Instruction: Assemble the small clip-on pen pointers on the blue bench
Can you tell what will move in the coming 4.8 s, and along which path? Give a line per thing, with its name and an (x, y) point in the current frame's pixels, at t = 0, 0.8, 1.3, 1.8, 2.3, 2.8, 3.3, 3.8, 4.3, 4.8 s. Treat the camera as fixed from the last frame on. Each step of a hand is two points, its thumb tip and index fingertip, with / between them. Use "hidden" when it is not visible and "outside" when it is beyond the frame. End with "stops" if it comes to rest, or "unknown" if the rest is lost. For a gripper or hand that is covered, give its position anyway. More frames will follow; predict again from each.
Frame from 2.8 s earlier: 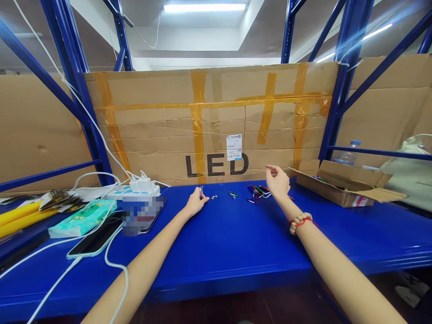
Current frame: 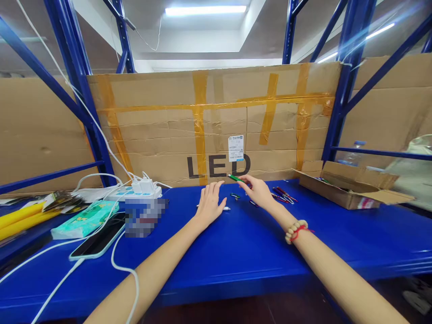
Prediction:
green pen pointer: (236, 179) (215, 195) (214, 193) (214, 192) (217, 195) (210, 192) (205, 189) (207, 190) stops
silver carabiner clip: hidden hidden (220, 191) (222, 190) (223, 193) (226, 188) (230, 202) stops
green carabiner clip: (235, 196) (235, 196) (235, 196) (235, 196) (235, 196) (235, 196) (235, 196) (235, 196) (236, 196) (221, 196)
left hand: (225, 197)/(224, 183) (216, 197)/(220, 195) (217, 191)/(220, 195) (218, 188)/(219, 198) (219, 191)/(219, 201) (226, 198)/(229, 204) (204, 188)/(209, 187) (209, 188)/(212, 187) (210, 187)/(214, 192) (217, 191)/(213, 194)
right hand: (238, 183)/(237, 181) (219, 200)/(217, 195) (221, 196)/(218, 195) (224, 194)/(218, 185) (223, 197)/(220, 196) (228, 189)/(226, 192) (231, 198)/(232, 200) (238, 198)/(236, 198) (239, 197)/(240, 199) (224, 199)/(224, 199)

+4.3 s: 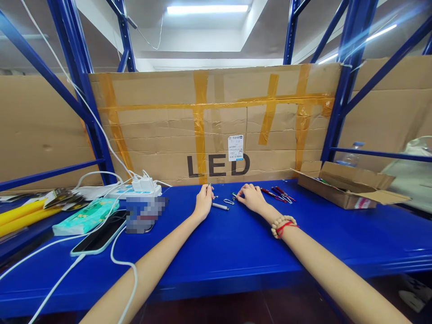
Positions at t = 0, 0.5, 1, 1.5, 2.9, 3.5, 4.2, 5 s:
green pen pointer: (208, 189) (209, 190) (211, 192) (213, 195) (216, 192) (221, 199) (250, 183) (263, 192)
green carabiner clip: (235, 195) (221, 195) (220, 195) (221, 195) (222, 187) (224, 199) hidden hidden
left hand: (209, 185)/(213, 191) (216, 190)/(212, 193) (217, 190)/(214, 193) (220, 192)/(217, 195) (220, 192)/(221, 195) (217, 202)/(220, 195) (224, 206)/(224, 202) (217, 189)/(218, 196)
right hand: (238, 196)/(239, 198) (223, 198)/(223, 198) (221, 199)/(220, 199) (221, 198)/(224, 203) (223, 191)/(221, 192) (221, 198)/(216, 187) (253, 182)/(250, 182) (229, 197)/(230, 197)

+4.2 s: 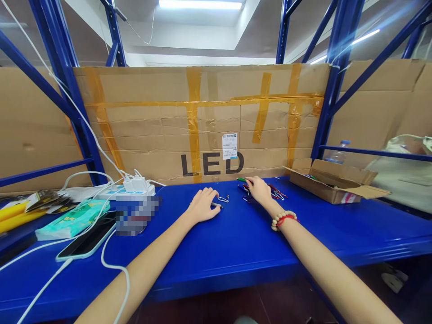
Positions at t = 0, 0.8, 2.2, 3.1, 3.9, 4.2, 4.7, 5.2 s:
silver pen pointer: (216, 205) hidden (210, 192) hidden hidden hidden (202, 200) (203, 199)
green pen pointer: (244, 181) (257, 190) stops
silver carabiner clip: (223, 200) (223, 200) (218, 201) (221, 188) (218, 188) (218, 193) hidden hidden
left hand: (219, 205)/(219, 200) (212, 188)/(212, 195) (214, 197)/(212, 198) unknown
right hand: (247, 180)/(245, 180) (223, 196)/(224, 195) (218, 204)/(223, 209) (223, 191)/(225, 197) (219, 194)/(214, 187) (218, 194)/(213, 191) (267, 179)/(265, 178) unknown

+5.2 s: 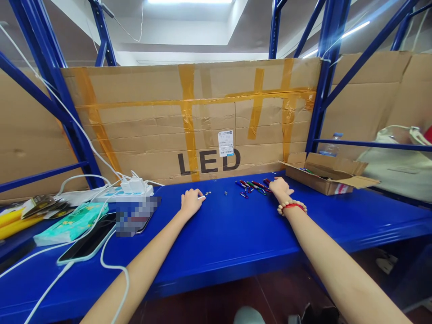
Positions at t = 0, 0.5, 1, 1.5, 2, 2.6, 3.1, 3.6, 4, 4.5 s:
silver pen pointer: (201, 197) (203, 195) (198, 185) (203, 190) (204, 195) (207, 195) (215, 198) (215, 200) (213, 200) (211, 197)
left hand: (204, 197)/(202, 198) (203, 183)/(205, 187) (197, 179)/(200, 185) (207, 186)/(204, 192) (206, 182)/(207, 198) (212, 186)/(211, 201) (220, 196)/(216, 205) (221, 197)/(218, 204) (218, 198)/(215, 206) (211, 196)/(210, 203)

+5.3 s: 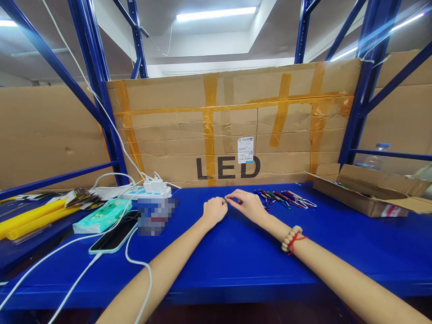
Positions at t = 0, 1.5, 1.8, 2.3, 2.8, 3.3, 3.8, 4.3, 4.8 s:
left hand: (223, 202)/(225, 208) (223, 206)/(226, 208) (224, 205)/(226, 208) (219, 196)/(221, 199) (222, 201)/(225, 201) (224, 204)/(226, 206) (228, 204)/(228, 208) (233, 199)/(230, 208) (234, 194)/(229, 210)
right hand: (229, 200)/(227, 199) (228, 205)/(226, 205) (228, 205)/(226, 205) (234, 202)/(229, 200) (231, 207)/(227, 204) (232, 206)/(228, 204) (232, 208)/(228, 205) (232, 208)/(231, 209) (233, 209)/(232, 209)

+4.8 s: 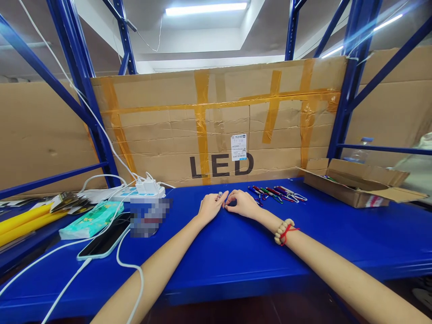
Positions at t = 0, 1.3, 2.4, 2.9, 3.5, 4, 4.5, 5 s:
silver pen pointer: (219, 196) (220, 199) (213, 195) (218, 205) (220, 205) (220, 196) (222, 199) (222, 200)
left hand: (227, 192)/(223, 208) (222, 199)/(219, 207) (215, 191)/(218, 200) (217, 194)/(220, 194) (220, 194)/(227, 200) (225, 192)/(225, 202) (228, 196)/(222, 207) (223, 199)/(220, 207)
right hand: (228, 207)/(227, 206) (223, 196)/(221, 197) (226, 193)/(224, 191) (227, 193)/(225, 194) (230, 198)/(227, 197) (228, 204)/(229, 205) (229, 204)/(231, 205) (228, 200)/(228, 200)

